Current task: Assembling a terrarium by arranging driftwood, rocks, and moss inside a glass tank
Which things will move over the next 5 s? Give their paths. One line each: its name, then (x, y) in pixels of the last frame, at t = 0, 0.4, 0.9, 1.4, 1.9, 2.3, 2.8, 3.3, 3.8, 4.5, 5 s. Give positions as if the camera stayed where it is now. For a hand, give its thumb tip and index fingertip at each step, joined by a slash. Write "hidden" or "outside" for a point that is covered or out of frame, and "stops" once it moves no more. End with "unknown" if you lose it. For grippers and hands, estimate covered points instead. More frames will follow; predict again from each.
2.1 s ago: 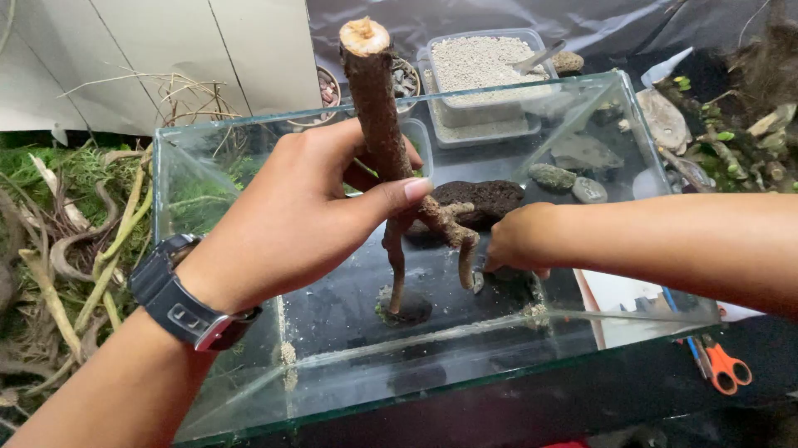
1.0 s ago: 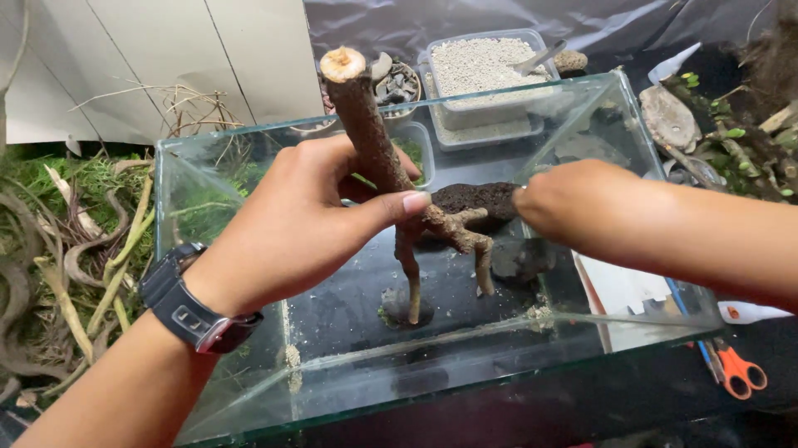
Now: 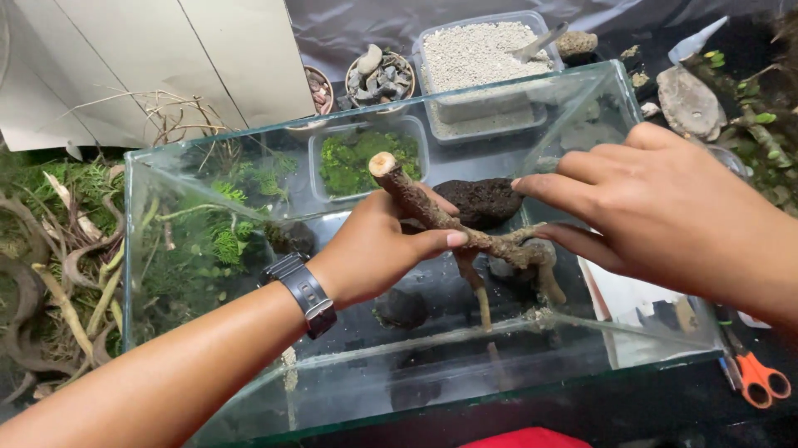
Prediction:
forked driftwood branch: (451, 229) (450, 227) (346, 222) (327, 225) (313, 223) (291, 217) (286, 214) (299, 216) stops
rough gray stone: (519, 259) (519, 259) (519, 259) (505, 265) (498, 272) (504, 270) (499, 272) (504, 271) (504, 273) hidden hidden
left hand: (461, 235)/(458, 225) (463, 234)/(458, 223) (357, 229)/(360, 217) (339, 235)/(342, 221) (327, 231)/(324, 220) (304, 223)/(299, 226) (297, 219)/(295, 221) (306, 223)/(304, 222) stops
right hand: (542, 239)/(532, 185) (544, 240)/(539, 190) (569, 277)/(556, 247) (550, 268)/(535, 254) (504, 269)/(515, 250) (476, 286)/(500, 269) (484, 260)/(504, 264) (489, 259)/(488, 253) (519, 267)/(501, 256) (452, 263)/(463, 266) (479, 278)/(477, 270)

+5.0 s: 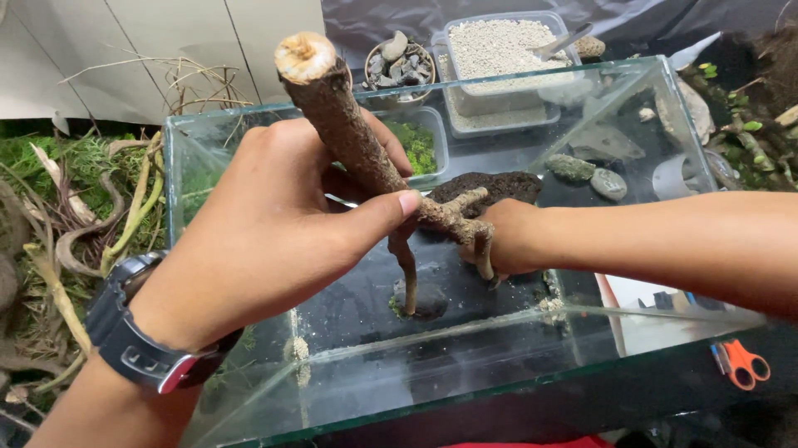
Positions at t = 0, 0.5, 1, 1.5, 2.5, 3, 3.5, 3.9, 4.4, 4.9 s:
forked driftwood branch: (394, 189) (391, 189) (412, 199) (526, 216) (498, 228) (488, 229) (495, 233) (499, 232) stops
left hand: (407, 199)/(406, 197) (406, 199)/(404, 194) (432, 212)/(427, 212) (544, 229)/(527, 210) (491, 236)/(485, 213) (482, 237)/(476, 218) (484, 234)/(466, 206) (452, 215)/(439, 202) (455, 217)/(421, 216) (450, 213)/(443, 191)
right hand: (499, 270)/(497, 262) (512, 281)/(479, 253) (552, 212)/(538, 214) (593, 210)/(590, 155) (594, 216)/(587, 171) stops

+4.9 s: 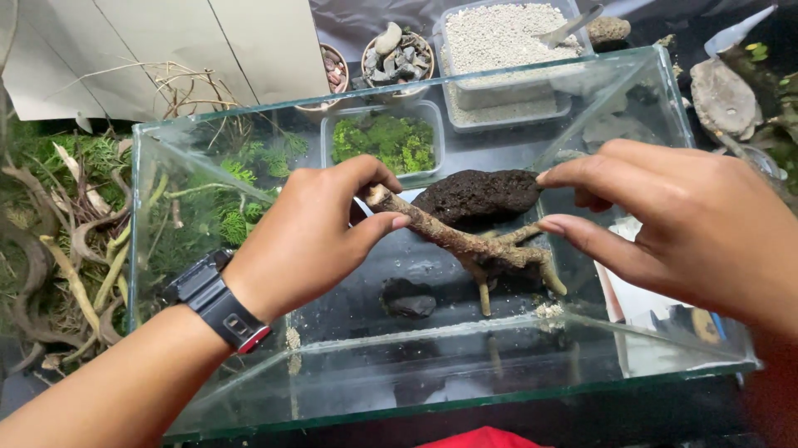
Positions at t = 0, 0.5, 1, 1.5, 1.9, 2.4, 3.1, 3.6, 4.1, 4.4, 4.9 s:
forked driftwood branch: (459, 243) (446, 250) (439, 252) (440, 251) (437, 250) (440, 255) (467, 250) (481, 253) (478, 250) stops
large dark lava rock: (475, 195) (444, 204) (449, 209) (450, 210) (446, 208) (438, 193) outside (749, 24) (687, 51) (663, 65) (659, 79)
left hand: (404, 222)/(398, 199) (398, 227)/(381, 206) (395, 227)/(372, 211) (396, 226)/(374, 213) (394, 229)/(378, 210) (398, 234)/(375, 218) (397, 229)/(385, 211) (404, 235)/(396, 216) stops
right hand: (552, 229)/(551, 182) (477, 193)/(463, 185) (463, 205)/(416, 178) (452, 210)/(431, 187) (465, 226)/(424, 184) (473, 222)/(440, 160) (750, 36)/outside (679, 70)/outside (649, 95)/(699, 34) (654, 108)/(656, 42) (642, 123)/(628, 65)

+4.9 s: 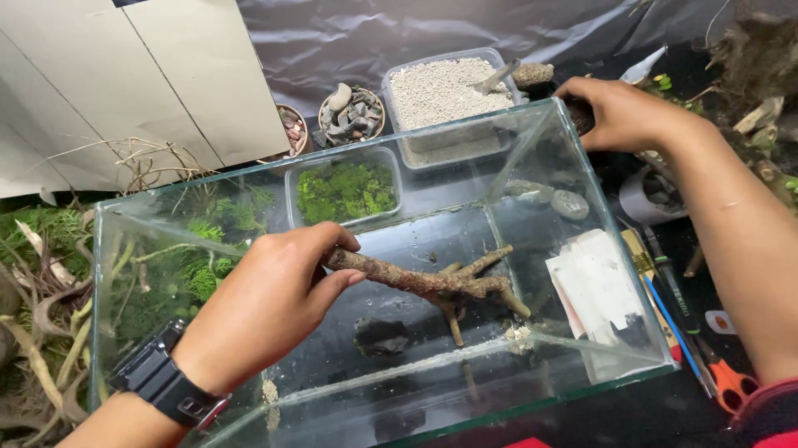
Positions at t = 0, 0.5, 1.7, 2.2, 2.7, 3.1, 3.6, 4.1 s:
forked driftwood branch: (429, 283) (428, 284) (415, 289) (418, 290) (415, 295) (397, 302) (410, 289) (410, 276)
large dark lava rock: (576, 116) (568, 131) (552, 146) stops
left hand: (359, 278)/(353, 258) (359, 276)/(351, 257) (355, 284)/(347, 262) (356, 286)/(346, 265) (354, 292)/(344, 269) (343, 288)/(339, 272) (344, 285)/(334, 280) (334, 271)/(328, 268)
right hand: (574, 151)/(554, 102) (568, 163)/(543, 132) (564, 166)/(535, 125) (570, 168)/(548, 122) (624, 200)/(559, 131) (503, 316)/(442, 259) (476, 341)/(443, 298) (473, 320)/(441, 290)

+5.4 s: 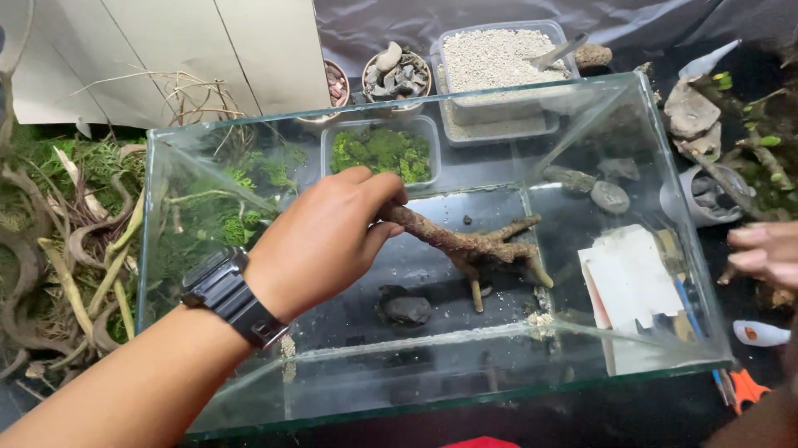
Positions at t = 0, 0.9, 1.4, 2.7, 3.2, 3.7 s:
forked driftwood branch: (459, 244) (473, 233) (474, 230) (466, 232) stops
left hand: (397, 228)/(391, 216) (405, 222)/(404, 202) (411, 220)/(415, 181) (415, 215)/(406, 198) (415, 215)/(405, 195) (412, 217)/(394, 192)
right hand: (766, 262)/(744, 229) (765, 367)/(736, 285) (778, 376)/(719, 287) (715, 377)/(719, 280) (719, 382)/(691, 292) (745, 395)/(673, 282)

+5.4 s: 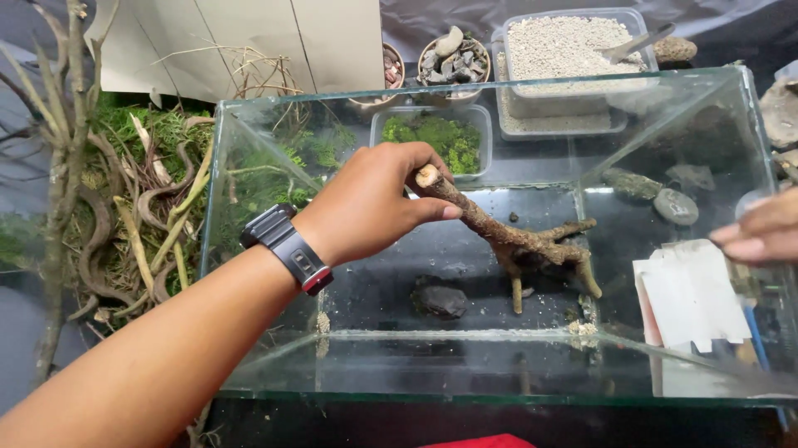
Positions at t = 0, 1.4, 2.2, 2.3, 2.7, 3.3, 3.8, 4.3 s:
left hand: (457, 212)/(445, 193) (441, 215)/(438, 184) (425, 208)/(441, 169) (407, 193)/(441, 153) (420, 145)/(422, 147) (431, 194)/(427, 179) (425, 197)/(431, 173) (425, 199)/(432, 178)
right hand: (762, 254)/(713, 234) (537, 247)/(512, 212) (529, 260)/(522, 237) (530, 260)/(524, 238) (536, 254)/(519, 247) (537, 254)/(521, 242) stops

